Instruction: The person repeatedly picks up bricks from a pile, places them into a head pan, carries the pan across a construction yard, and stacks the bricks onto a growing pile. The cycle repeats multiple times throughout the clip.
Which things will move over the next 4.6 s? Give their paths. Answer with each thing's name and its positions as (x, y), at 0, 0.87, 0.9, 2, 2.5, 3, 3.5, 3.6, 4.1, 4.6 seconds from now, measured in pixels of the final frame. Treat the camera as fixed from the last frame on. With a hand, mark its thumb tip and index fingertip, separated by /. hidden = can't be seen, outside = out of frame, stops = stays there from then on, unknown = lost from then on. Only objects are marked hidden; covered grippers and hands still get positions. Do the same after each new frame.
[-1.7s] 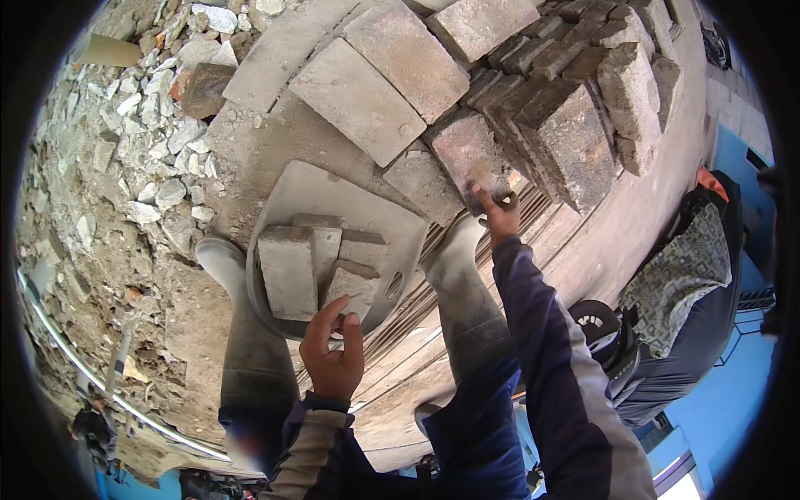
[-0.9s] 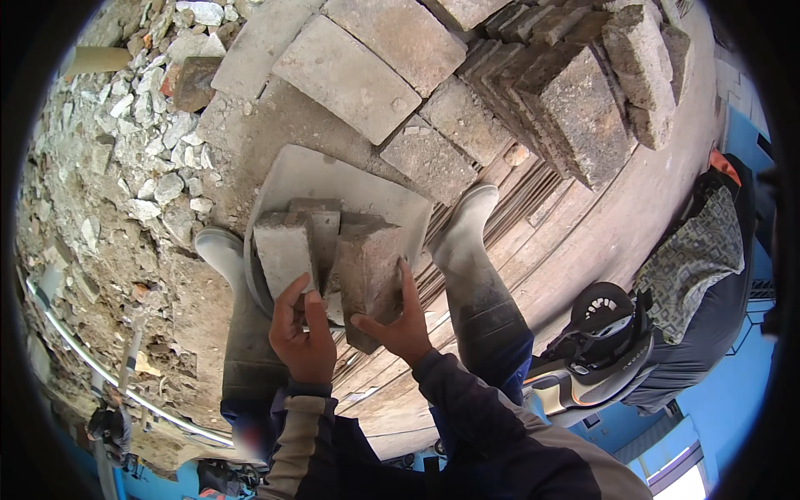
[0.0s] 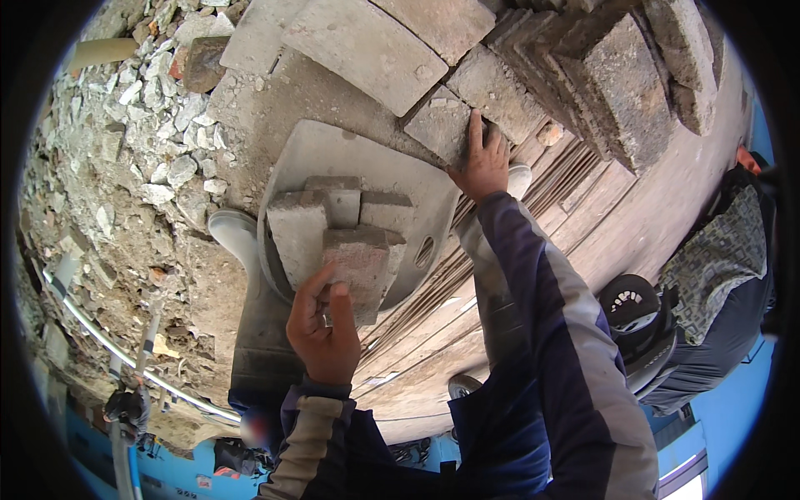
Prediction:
grey plastic head pan: (356, 210) (356, 210) (356, 210) (356, 210) (356, 210) (356, 210) (355, 213) (355, 213) (355, 209) (377, 249)
reddish paving brick: (356, 271) (356, 271) (356, 271) (356, 271) (356, 271) (356, 271) (353, 269) (352, 272) (351, 278) (373, 329)
rough grey-brown paving brick: (441, 125) (416, 268) (416, 267) (392, 280) (392, 280) (392, 280) (423, 239) (421, 240) (423, 239) (473, 277)
large pale grey paving brick: (365, 52) (365, 52) (365, 52) (351, 41) (385, 136) (401, 303) (399, 304) (398, 306) (399, 310) (442, 351)
left hand: (338, 286)/(330, 265) (326, 287)/(320, 267) (327, 287)/(320, 267) (278, 284)/(283, 266) (268, 290)/(271, 271) (291, 283)/(294, 266) (263, 217)/(261, 214) (264, 215)/(267, 215) (258, 203)/(270, 212) (262, 280)/(283, 284)
right hand: (451, 169)/(478, 109) (394, 311)/(424, 276) (391, 309)/(420, 277) (364, 111)/(385, 35) (394, 169)/(417, 112) (403, 333)/(420, 303) (448, 237)/(435, 247) (445, 236)/(432, 247) (446, 241)/(425, 243) (504, 253)/(485, 270)

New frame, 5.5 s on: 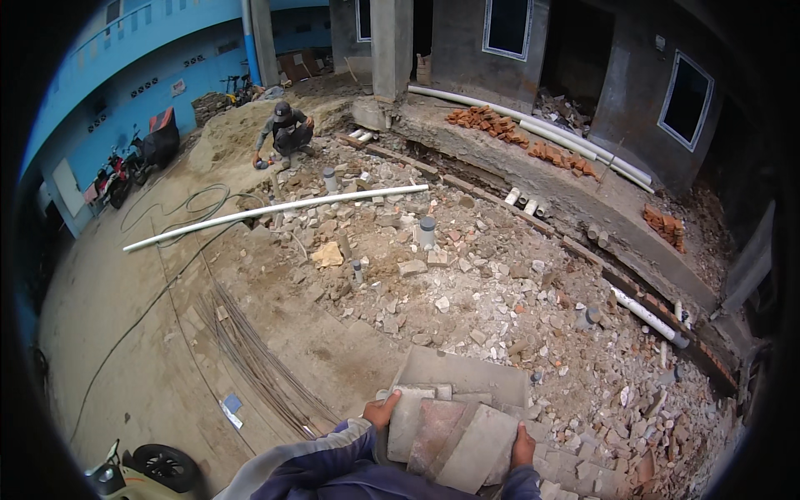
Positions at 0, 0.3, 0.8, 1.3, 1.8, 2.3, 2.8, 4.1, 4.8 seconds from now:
grey plastic head pan: (460, 403) (403, 357) (315, 308) (251, 259) (213, 233) (201, 208) (192, 191) (185, 157) (176, 147)
reddish paving brick: (438, 434) (395, 393) (310, 340) (243, 285) (204, 254) (191, 223) (186, 203) (180, 165) (170, 153)
large pale grey paving brick: (479, 450) (438, 387) (346, 318) (270, 267) (225, 238) (210, 213) (200, 192) (189, 156) (178, 149)
left hand: (398, 394)/(397, 410) (340, 371)/(350, 385) (266, 333)/(280, 344) (213, 291)/(227, 301) (183, 258)/(194, 267) (176, 223)/(182, 236) (171, 204)/(177, 212) (170, 165)/(173, 172) (164, 153)/(165, 160)
right hand: (523, 424)/(509, 434) (468, 347)/(464, 358) (361, 275)/(363, 288) (278, 228)/(287, 241) (232, 206)/(242, 218) (221, 189)/(228, 197) (208, 174)/(213, 182) (196, 146)/(200, 151) (184, 138)/(189, 143)

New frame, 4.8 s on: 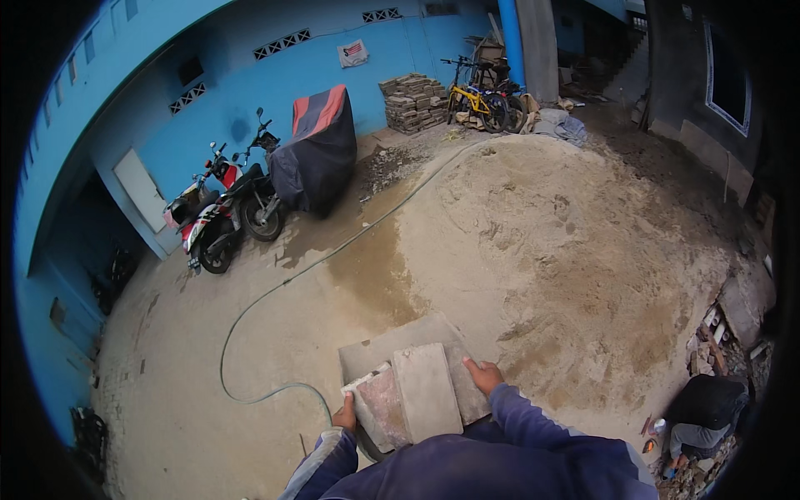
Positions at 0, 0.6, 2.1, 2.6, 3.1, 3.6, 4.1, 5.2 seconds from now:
grey plastic head pan: (410, 376) (359, 264) (375, 135) (381, 120) (383, 112) (387, 104) (395, 99) (398, 107)
reddish paving brick: (382, 405) (347, 293) (364, 146) (371, 130) (375, 120) (378, 111) (384, 104) (391, 114)
rough grey-brown paving brick: hidden hidden (392, 136) (396, 121) (396, 111) (398, 105) (403, 102) (396, 113)
large pale grey paving brick: (426, 392) (377, 277) (382, 143) (387, 128) (389, 117) (390, 110) (395, 106) (394, 116)
left hand: (349, 392)/(353, 404) (320, 288)/(327, 303) (355, 136)/(353, 147) (361, 124)/(361, 133) (367, 117)/(366, 125) (374, 108)/(372, 114) (380, 103)/(381, 108) (395, 113)/(389, 115)
right hand: (464, 360)/(475, 368) (396, 245)/(416, 257) (398, 135)/(407, 147) (401, 121)/(406, 129) (399, 108)/(405, 116) (400, 104)/(406, 111) (405, 99)/(409, 108) (401, 113)/(398, 120)

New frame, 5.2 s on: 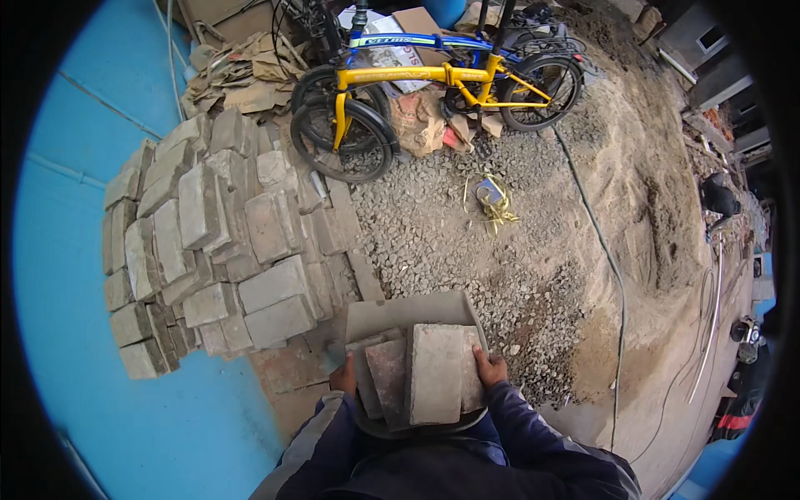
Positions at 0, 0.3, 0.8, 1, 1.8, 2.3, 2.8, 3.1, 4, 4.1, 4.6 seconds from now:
grey plastic head pan: (415, 356) (417, 332) (411, 314) stops
reddish paving brick: (389, 379) (403, 364) (401, 340) (402, 339) (408, 332) stops
rough grey-brown paving brick: (471, 369) (465, 334) (441, 306) (444, 310) stops
large pale grey paving brick: (436, 374) (445, 359) (436, 340) (433, 336) (442, 330) (426, 339) (222, 355) (214, 340) hidden hidden hidden
left hand: (348, 356)/(351, 378) (364, 343)/(365, 350) (366, 329)/(371, 336) (367, 329)/(371, 333) (367, 407)/(348, 404) (363, 404)/(347, 399) (365, 400)/(352, 398) (356, 396)/(347, 393) (315, 381)/(318, 380) (322, 380)/(324, 378) (354, 401)/(350, 396)
right hand: (472, 351)/(476, 359) (471, 328)/(472, 336) (455, 312)/(454, 318) (459, 312)/(465, 312) (435, 332)/(457, 318) (424, 343)/(426, 327) (252, 373)/(219, 341) (240, 359)/(221, 342) (384, 410)/(394, 405) (384, 412)/(393, 408) (380, 413)/(388, 401)

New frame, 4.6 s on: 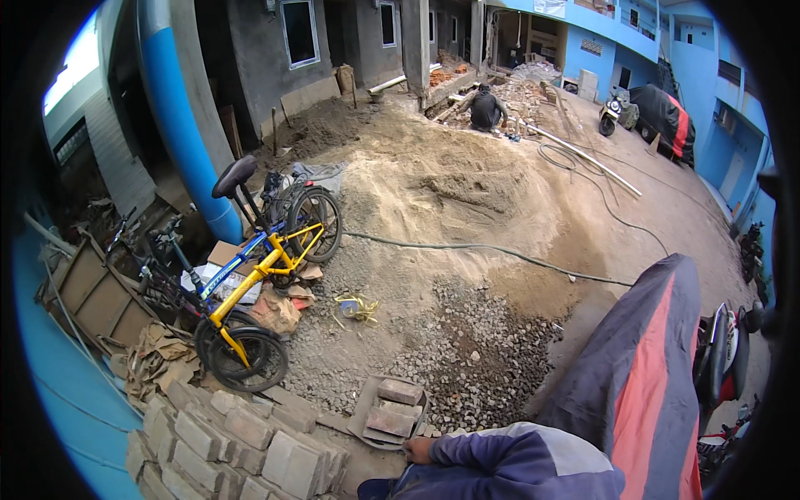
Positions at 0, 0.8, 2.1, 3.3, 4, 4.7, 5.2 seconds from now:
reddish paving brick: (392, 419) (392, 419) (392, 419) (386, 415) (382, 407) (272, 461) outside
left hand: (374, 463)/(376, 468) (366, 493)/(369, 496) outside outside (278, 495)/(272, 497) outside outside
right hand: (405, 459)/(405, 451) outside (405, 499)/(414, 494) (394, 431)/(387, 406) (389, 416)/(386, 397) (271, 460)/(264, 460) (306, 458)/(297, 453)

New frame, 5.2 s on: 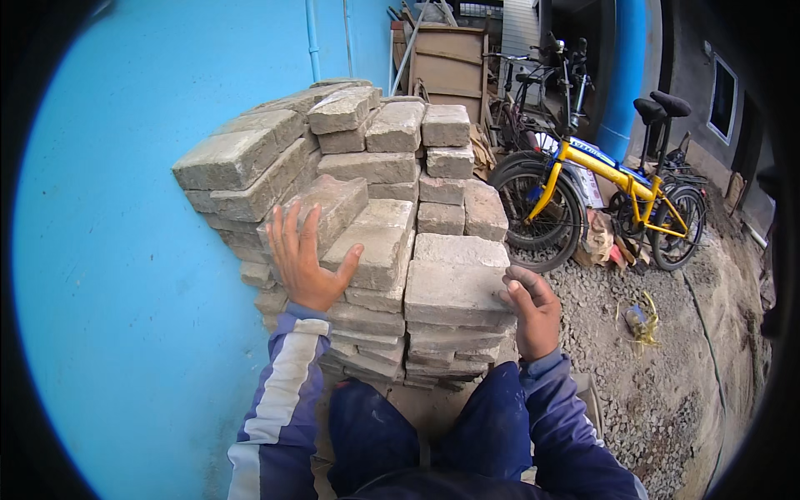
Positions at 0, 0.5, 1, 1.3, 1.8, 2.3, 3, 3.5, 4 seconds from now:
reddish paving brick: (319, 212) (336, 203) stops
rough grey-brown paving brick: hidden (587, 416) (583, 418) (585, 417) (593, 417) (580, 287) (387, 219) stops
left hand: (343, 243)/(312, 210) (331, 213)/(326, 194) (336, 231)/(330, 210) (341, 236)/(327, 213) (343, 240)/(331, 215) (352, 240)/(335, 213) (358, 230)/(315, 189) unknown
right hand: (512, 286)/(510, 271) (560, 440)/(586, 432) (572, 450)/(601, 423) (578, 451)/(602, 422) (606, 416)/(609, 416) (622, 321)/(597, 304) (403, 209)/(422, 193) (545, 335)/(564, 310) (546, 461)/(569, 432)

